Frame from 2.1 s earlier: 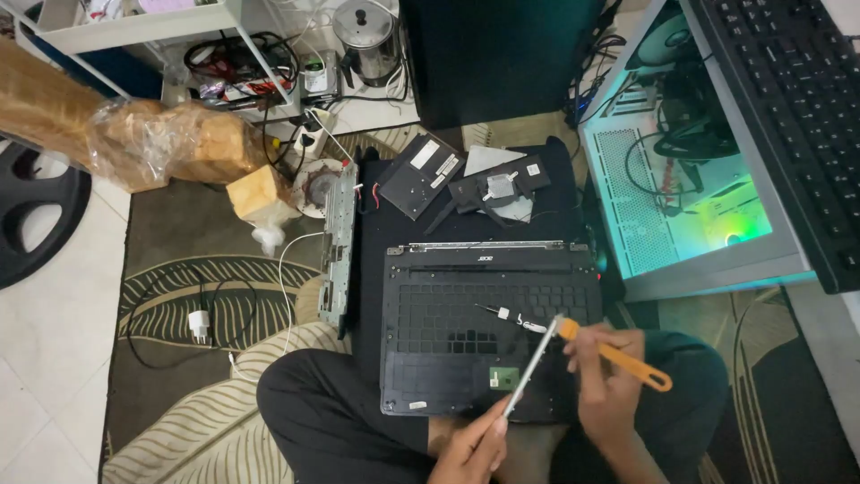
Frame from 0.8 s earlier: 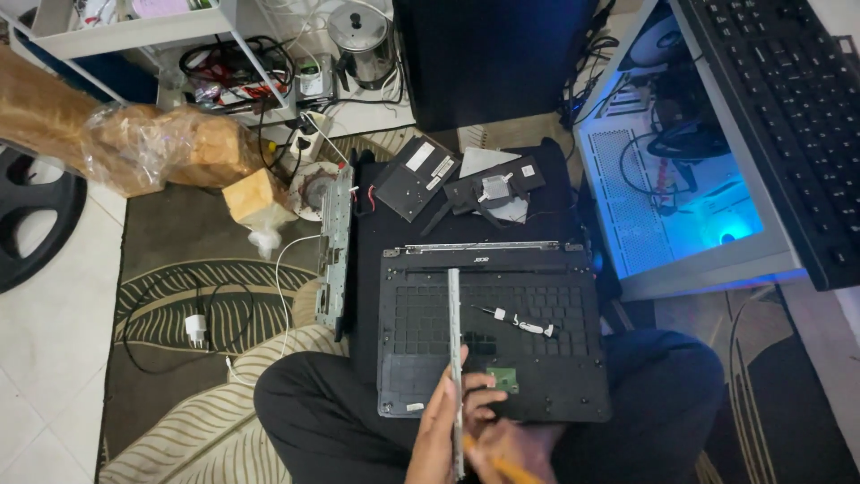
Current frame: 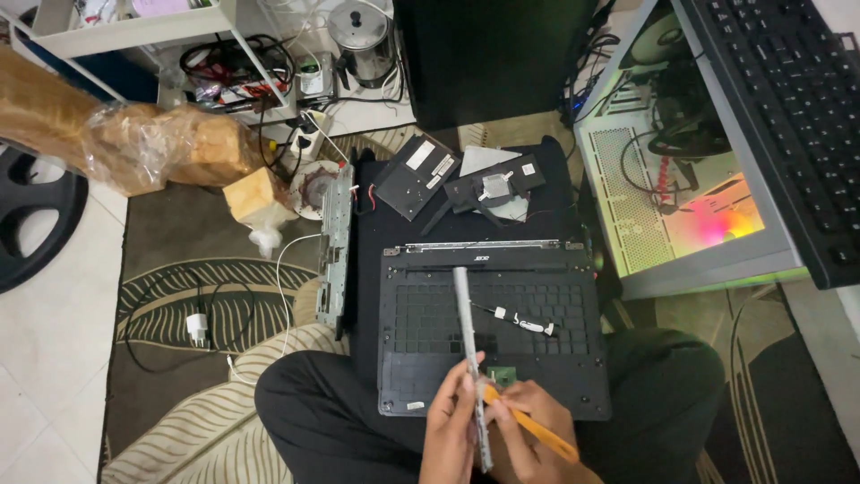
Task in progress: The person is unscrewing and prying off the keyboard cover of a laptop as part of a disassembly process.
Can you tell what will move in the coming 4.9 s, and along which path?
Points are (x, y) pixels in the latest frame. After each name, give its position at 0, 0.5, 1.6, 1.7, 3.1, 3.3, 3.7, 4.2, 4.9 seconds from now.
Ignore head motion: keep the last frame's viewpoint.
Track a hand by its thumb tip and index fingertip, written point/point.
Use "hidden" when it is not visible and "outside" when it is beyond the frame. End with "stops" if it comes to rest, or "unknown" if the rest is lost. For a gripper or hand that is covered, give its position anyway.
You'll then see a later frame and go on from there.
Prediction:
orange-handled brush: (528, 422) (511, 443) (613, 356) (600, 358) hidden (522, 423) (511, 467) (659, 399) (650, 391)
long silver hinge cover strip: (473, 366) (425, 344) (514, 387) (514, 385) (476, 362) (455, 374) (427, 320) (514, 219) (523, 211)
left hand: (468, 373)/(484, 352) (430, 356)/(451, 340) (497, 423)/(524, 413) (495, 422)/(523, 410) (445, 382)/(480, 360) (458, 383)/(478, 363) (426, 346)/(444, 318) (477, 238)/(489, 218) (521, 212)/(523, 205)
right hand: (499, 400)/(486, 410) (488, 447)/(497, 451) (588, 339)/(586, 346) (580, 346)/(574, 354) (478, 441)/(499, 446) (491, 419)/(485, 432) (349, 431)/(360, 431) (653, 387)/(642, 379) (641, 379)/(635, 371)

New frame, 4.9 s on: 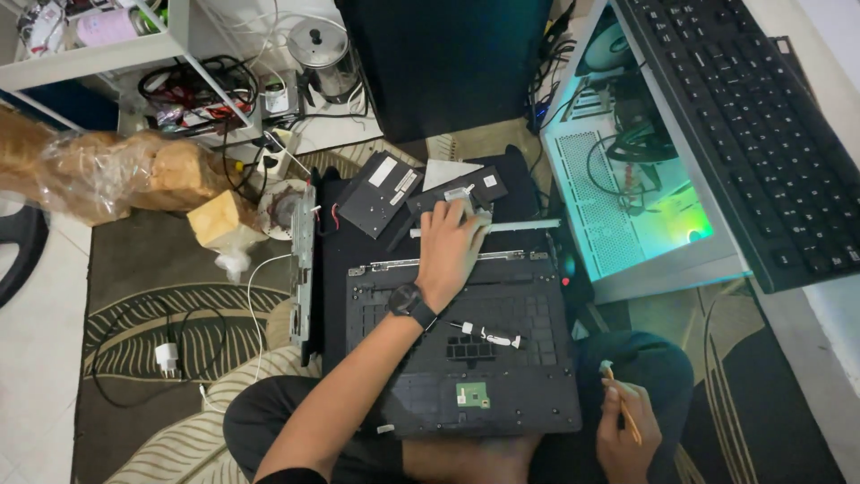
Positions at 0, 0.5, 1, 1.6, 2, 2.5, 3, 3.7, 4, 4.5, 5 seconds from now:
orange-handled brush: (622, 402) (624, 404) (637, 402) (500, 329) (414, 300) (543, 279) (407, 293) (649, 335) (616, 369) stops
long silver hinge cover strip: (486, 227) (487, 246) (487, 246) (487, 246) (487, 246) (487, 246) (487, 246) (487, 246) (487, 246) (501, 242) (490, 242)
left hand: (484, 228)/(485, 222) (512, 322)/(501, 334) unknown
right hand: (612, 390)/(607, 382) (615, 389)/(605, 384) (632, 392)/(627, 376) (498, 335)/(489, 324) (396, 295)/(386, 281) (531, 275)/(515, 269) (395, 289)/(387, 284) (638, 340)/(630, 322) (613, 377)/(606, 355) (607, 372)/(602, 350) (606, 373)/(602, 348)

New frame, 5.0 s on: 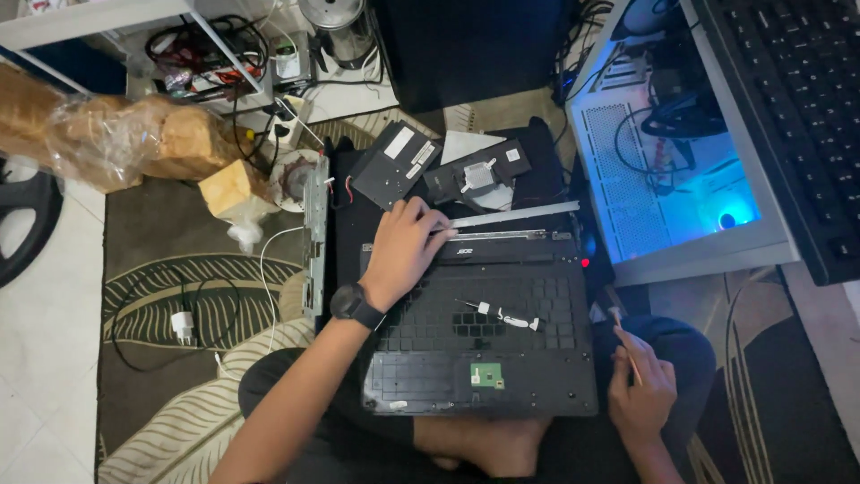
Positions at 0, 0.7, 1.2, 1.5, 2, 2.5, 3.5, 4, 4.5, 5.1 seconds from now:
orange-handled brush: (628, 346) (635, 348) (580, 373) (432, 367) (500, 317) (571, 264) (517, 237) (517, 234) (589, 271) (722, 338)
black laptop keyboard cover: (476, 342) (476, 342) (477, 337) (478, 337) (481, 332) (479, 334) (476, 403) (463, 427) (499, 398) (499, 350)
small black and white screwdriver: (504, 315) (504, 315) (504, 315) (504, 315) (504, 315) (504, 315) (472, 259) (465, 266) (466, 275) (466, 275)
left hand: (452, 234)/(444, 226) (370, 389)/(360, 392) (388, 387)/(398, 409) (392, 389)/(404, 400) (393, 390)/(407, 395) (393, 387)/(403, 404) (400, 431)/(408, 404) (355, 468)/(380, 453) (384, 456)/(403, 415) (404, 410)/(431, 380)
right hand: (621, 353)/(619, 329) (627, 352)/(622, 330) (568, 374)/(559, 352) (421, 370)/(410, 364) (364, 351)/(370, 354) (554, 268)/(547, 273) (499, 259)/(507, 251) (496, 267)/(504, 252) (690, 361)/(651, 355) (692, 341)/(693, 325)

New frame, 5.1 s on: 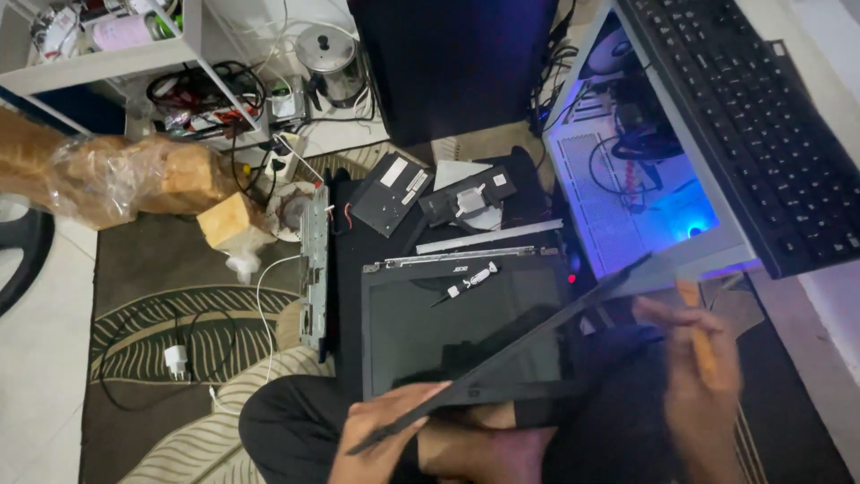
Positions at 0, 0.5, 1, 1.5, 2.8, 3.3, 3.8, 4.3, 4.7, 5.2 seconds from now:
orange-handled brush: (697, 329) (742, 313) (557, 399) (729, 273) (695, 244) (629, 308) (625, 345) (568, 384) (536, 449) (559, 404)
black laptop keyboard cover: (501, 354) (536, 347) (535, 347) (533, 355) (487, 360) (407, 327) (434, 332) (425, 321) (406, 310) (463, 456)
left hand: (416, 416)/(439, 387) (454, 414)/(470, 387) (457, 411)/(473, 387) (455, 412)/(472, 387) (408, 414)/(419, 394) (313, 432)/(301, 408) (358, 407)/(348, 382) (357, 401)/(347, 378) (335, 393)/(328, 362) (412, 447)/(420, 420)
right hand: (672, 334)/(672, 320) (728, 303)/(728, 303) (553, 413)/(536, 404) (709, 273)/(717, 281) (699, 227)/(683, 229) (639, 297)/(627, 302) (624, 350)/(612, 326) (568, 391)/(557, 390) (583, 464)/(568, 459) (519, 431)/(545, 416)

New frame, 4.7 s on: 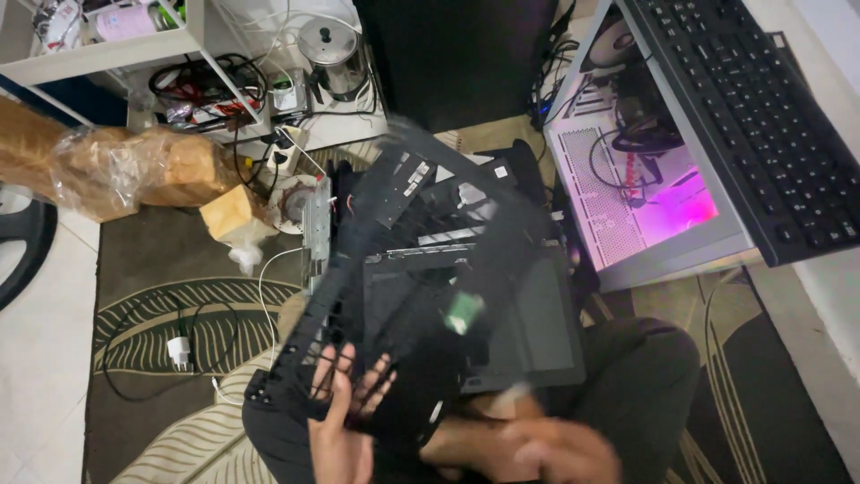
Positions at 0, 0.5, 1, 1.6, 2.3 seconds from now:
orange-handled brush: (537, 430) (560, 387) (596, 353) (611, 359) (675, 315)
black laptop keyboard cover: (410, 296) (466, 438) (468, 386) (426, 379) (492, 395)
left hand: (340, 376)/(332, 346) (415, 428)/(423, 404) (436, 413)/(442, 381) (375, 388)/(387, 365) (428, 434)/(454, 403)
right hand: (583, 444)/(569, 440) (520, 414)/(546, 399) (559, 350)/(582, 359) (641, 356)/(592, 334) (665, 299)/(657, 309)

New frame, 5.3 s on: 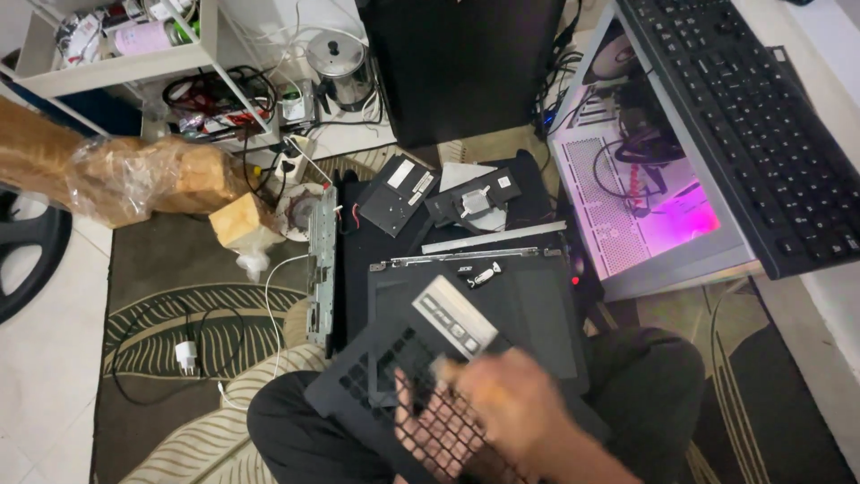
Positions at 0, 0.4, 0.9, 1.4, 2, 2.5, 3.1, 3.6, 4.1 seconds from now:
orange-handled brush: (481, 387) (529, 406) (616, 388) (571, 403) (538, 332) (530, 324) stops
black laptop keyboard cover: (450, 410) (418, 399) (397, 400) (421, 401) (169, 304) (285, 251) (321, 258) (308, 275) (308, 275)
left hand: (398, 401)/(400, 368) (377, 425)/(390, 364) (340, 419)/(370, 364) (358, 409)/(413, 376) (211, 459)/(181, 430) (270, 324)/(260, 301) (313, 316)/(311, 298) (533, 431)/(446, 458) outside/(617, 478)
right hand: (474, 389)/(452, 385) (529, 404)/(519, 406) (607, 386)/(592, 386) (544, 412)/(580, 430) (507, 346)/(520, 357) (508, 330)/(512, 342) (515, 332)/(501, 327) stops

